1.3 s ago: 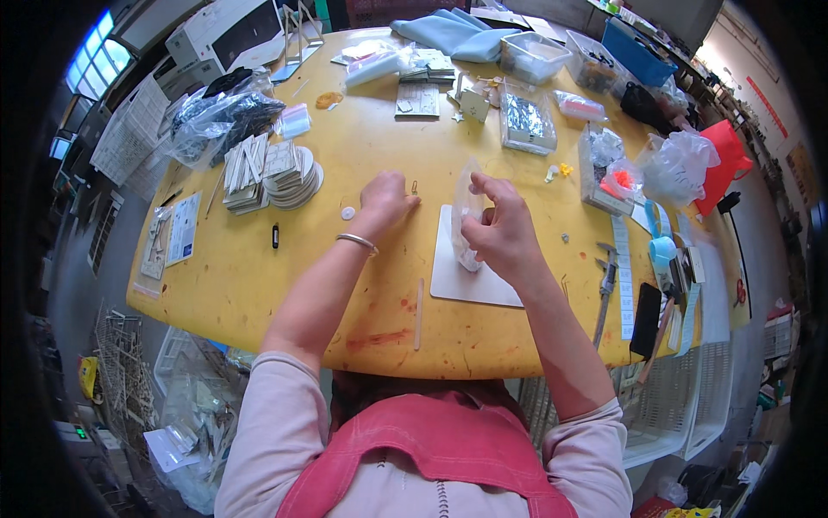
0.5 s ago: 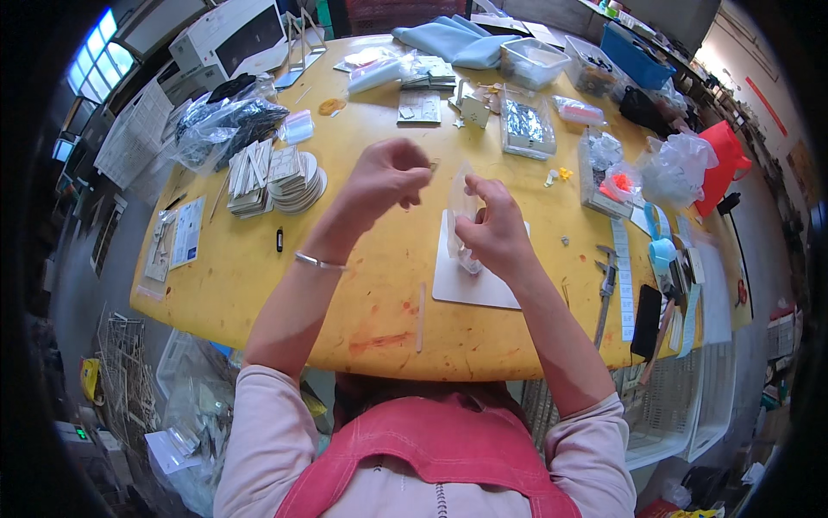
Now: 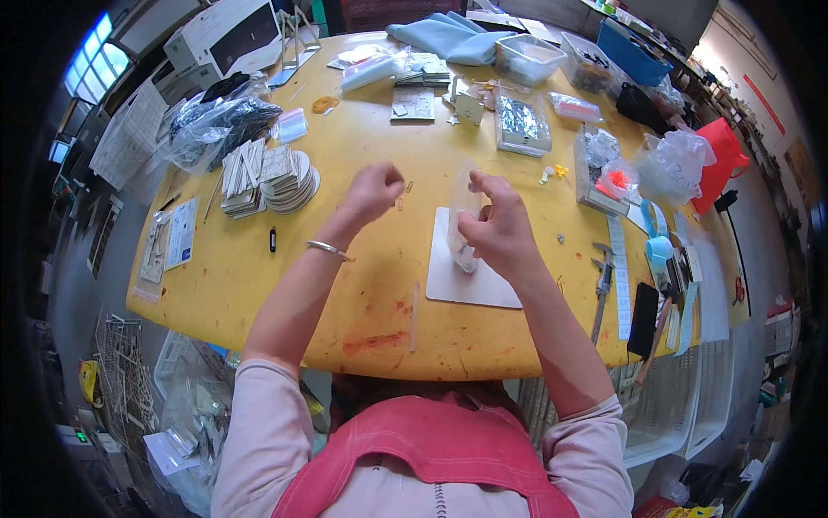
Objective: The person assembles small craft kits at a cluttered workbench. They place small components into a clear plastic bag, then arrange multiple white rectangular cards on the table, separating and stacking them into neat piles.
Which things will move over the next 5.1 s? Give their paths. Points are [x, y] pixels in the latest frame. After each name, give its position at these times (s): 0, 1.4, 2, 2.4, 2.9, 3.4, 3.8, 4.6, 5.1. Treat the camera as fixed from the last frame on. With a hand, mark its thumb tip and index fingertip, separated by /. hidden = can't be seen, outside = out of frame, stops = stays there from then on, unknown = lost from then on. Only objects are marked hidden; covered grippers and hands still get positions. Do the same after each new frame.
clear plastic bag of small parts: [462, 227] [457, 234] [495, 206] [557, 236] [520, 247] [519, 265] [511, 243] [510, 116] [512, 113]
white square board: [470, 264] [470, 264] [470, 264] [470, 264] [494, 270] [507, 278] [497, 251] [515, 123] [519, 120]
left hand: [406, 182]/[401, 182] [442, 161]/[440, 163] [438, 218]/[434, 201] [457, 275]/[450, 239] [455, 232]/[452, 236] [457, 252]/[460, 251] [440, 238]/[448, 230] [479, 124]/[483, 115] [397, 225]/[376, 196]
right hand: [463, 215]/[471, 177] [464, 222]/[469, 182] [531, 192]/[529, 155] [579, 235]/[579, 196] [518, 261]/[517, 233] [481, 280]/[476, 252] [464, 301]/[483, 258] [537, 344]/[557, 316] [535, 350]/[549, 322]

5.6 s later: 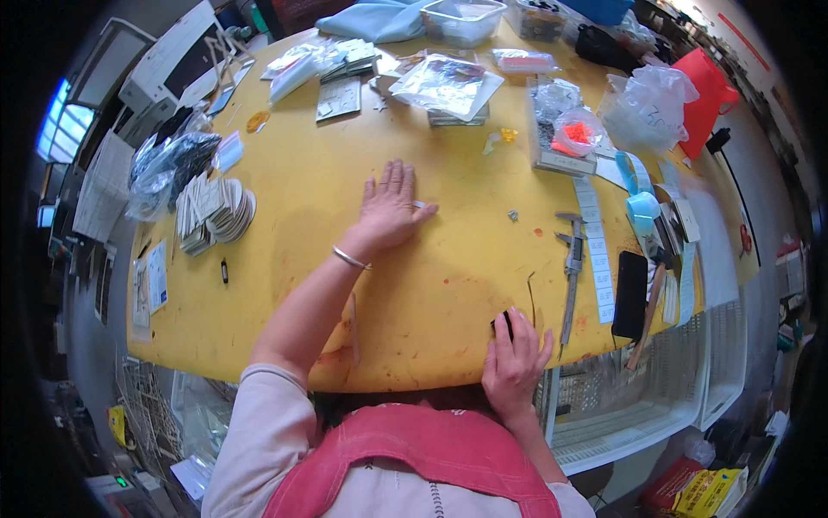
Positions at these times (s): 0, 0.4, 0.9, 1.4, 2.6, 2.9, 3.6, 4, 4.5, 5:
small white rectangular piece: [419, 205] [489, 173] [496, 163] stops
black battery holder with wires: [503, 328] [501, 326] [502, 324] [501, 323] [542, 274] [541, 275] [544, 281] stops
thin translucent stick: [354, 329] [354, 329] [354, 329] [354, 329] [354, 329] [354, 329] [402, 300] [390, 268] [429, 219] [424, 216]
short black marker: [224, 272] [224, 272] [224, 272] [224, 272] [224, 272] [224, 272] [224, 272] [224, 272] [215, 267] [284, 273]
left hand: [432, 207]/[404, 166] [499, 176]/[473, 137] [497, 170]/[480, 138] [523, 253]/[518, 206] [540, 220]/[534, 185] [450, 221]/[451, 189] [428, 347]/[404, 296] [311, 286]/[280, 257] [235, 280]/[209, 266] [299, 285]/[276, 252]
right hand: [496, 346]/[502, 318] [496, 346]/[499, 319] [499, 341]/[500, 317] [497, 338]/[498, 314] [537, 289]/[541, 267] [537, 288]/[542, 265] [515, 295]/[526, 267] [380, 335]/[379, 287] [422, 265]/[432, 222] [430, 266]/[437, 226]

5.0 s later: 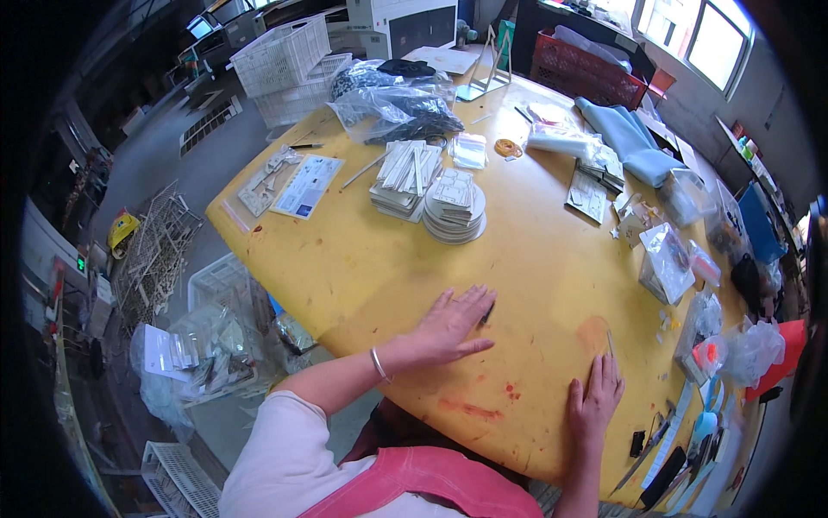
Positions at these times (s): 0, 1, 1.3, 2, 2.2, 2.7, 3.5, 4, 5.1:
bunch of thin wooden strips: [409, 170] [393, 159] [386, 161] [381, 161] [384, 159] [306, 188] [312, 204] stops
stack of white rectangular cards: [405, 188] [405, 188] [405, 188] [405, 188] [405, 188] [405, 188] [407, 183] [412, 182] [321, 220]
stack of round discs topped with small cutout panels: [454, 206] [454, 206] [454, 206] [454, 206] [454, 206] [454, 206] [451, 233] [446, 237] [421, 237]
left hand: [479, 328]/[477, 284] [398, 169]/[377, 157] [391, 166]/[382, 160] [383, 171]/[379, 160] [382, 172]/[379, 158] [316, 191]/[312, 181] [409, 183]/[404, 197] [411, 185]/[408, 195] [307, 238]/[312, 238]

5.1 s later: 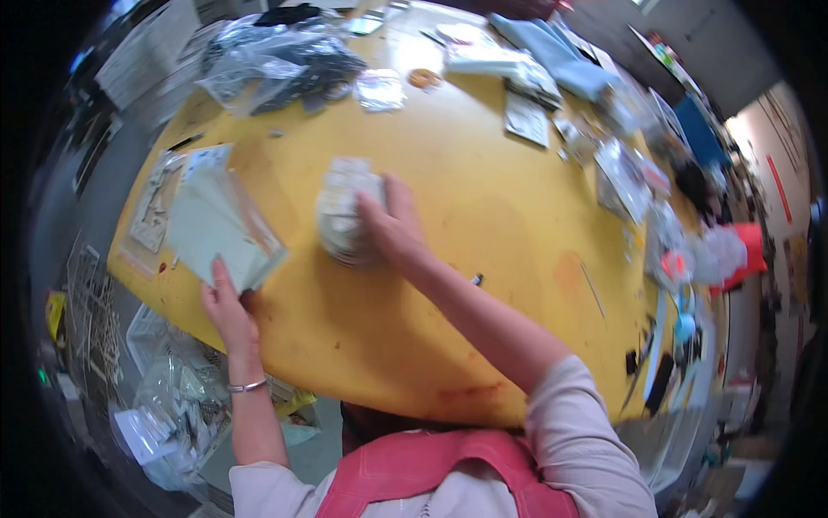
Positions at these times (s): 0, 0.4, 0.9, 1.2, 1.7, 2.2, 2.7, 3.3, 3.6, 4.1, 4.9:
stack of white rectangular cards: [225, 233] [198, 230] [206, 259] [473, 312] [491, 313] [481, 321] [492, 344] [489, 327] [476, 307] [453, 248] [481, 208]
stack of round discs topped with small cutout panels: [351, 214] [293, 219] stops
white rectangular card: hidden hidden hidden hidden hidden hidden hidden hidden [563, 340] [569, 233] [569, 216]
left hand: [217, 261]/[223, 256] [202, 260]/[212, 250] [241, 303]/[214, 283] [425, 342]/[445, 317] [440, 332]/[474, 323] [455, 345]/[491, 334] [454, 355]/[496, 339] [441, 339]/[477, 326] [434, 329]/[462, 315] [423, 268]/[438, 255] [460, 220]/[465, 222]
right hand: [368, 198]/[391, 176] [456, 271]/[469, 237] [593, 285]/[607, 266] [531, 340]/[485, 325] [552, 328]/[514, 312] [525, 370]/[528, 300] [535, 389]/[530, 302] [550, 353]/[540, 294] [586, 337]/[550, 314] [590, 226]/[585, 224] [585, 217]/[589, 222]

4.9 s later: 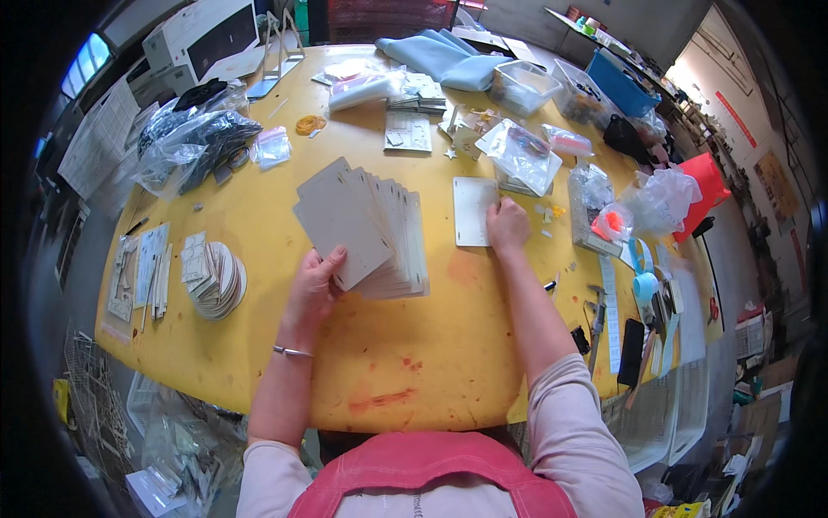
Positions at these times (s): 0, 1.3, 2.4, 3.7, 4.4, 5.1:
stack of white rectangular cards: [361, 229] [342, 225] [292, 213] [254, 213] [201, 223] [301, 205]
white rectangular card: hidden hidden hidden [323, 206] [308, 215] [308, 215]
white rectangular card: hidden hidden hidden hidden [296, 189] [257, 219]
left hand: [339, 245]/[348, 245] [328, 238]/[337, 232] [283, 231]/[288, 224] [250, 231]/[254, 222] [217, 247]/[210, 236] [285, 230]/[293, 214]
right hand: [492, 206]/[500, 210] [433, 210]/[444, 211] [371, 228]/[392, 197] [329, 197]/[344, 197] [312, 173]/[314, 181] [347, 185]/[323, 197]

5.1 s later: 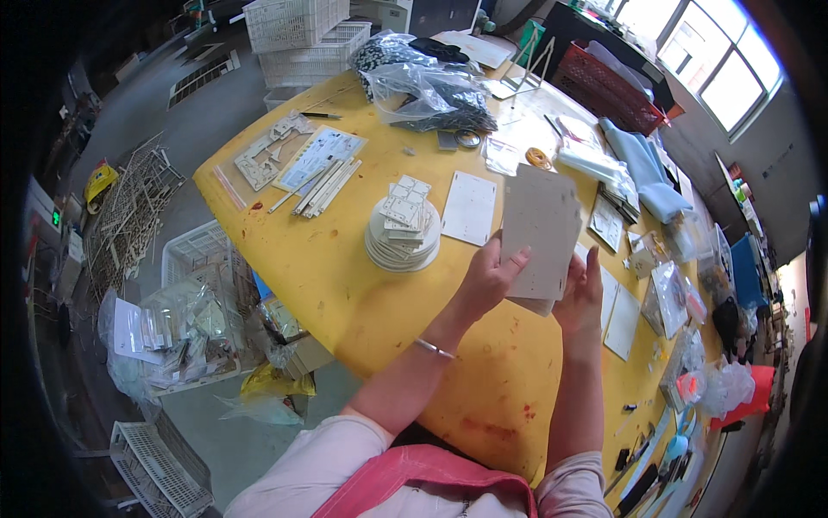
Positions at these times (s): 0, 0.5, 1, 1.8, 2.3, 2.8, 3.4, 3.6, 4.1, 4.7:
stack of white rectangular cards: [540, 237] [570, 342] [549, 324] [545, 303] [547, 307] [591, 322] [585, 320] [583, 321] [578, 317] [569, 318]
stack of round discs topped with small cutout panels: [402, 225] [402, 224] [426, 319] [440, 355] stops
white rectangular card: hidden hidden hidden [558, 306] [398, 182] [409, 191] [409, 191] [409, 191] [430, 182] [419, 186]
left hand: [529, 252]/[529, 238] [415, 185]/[405, 176] [444, 296]/[438, 279] [529, 280]/[519, 273] [377, 167]/[371, 162] [503, 265]/[512, 226] [482, 235]/[482, 197] [456, 213]/[451, 177] [434, 207]/[425, 177] [459, 165]/[450, 152]
right hand: [580, 249]/[551, 241] [585, 366]/[572, 346] [569, 342]/[550, 322] [566, 320]/[556, 307] [565, 326]/[554, 314] [607, 347]/[600, 330] [603, 343]/[596, 327] [603, 343]/[596, 327] [596, 340]/[588, 326] [585, 339]/[578, 327]

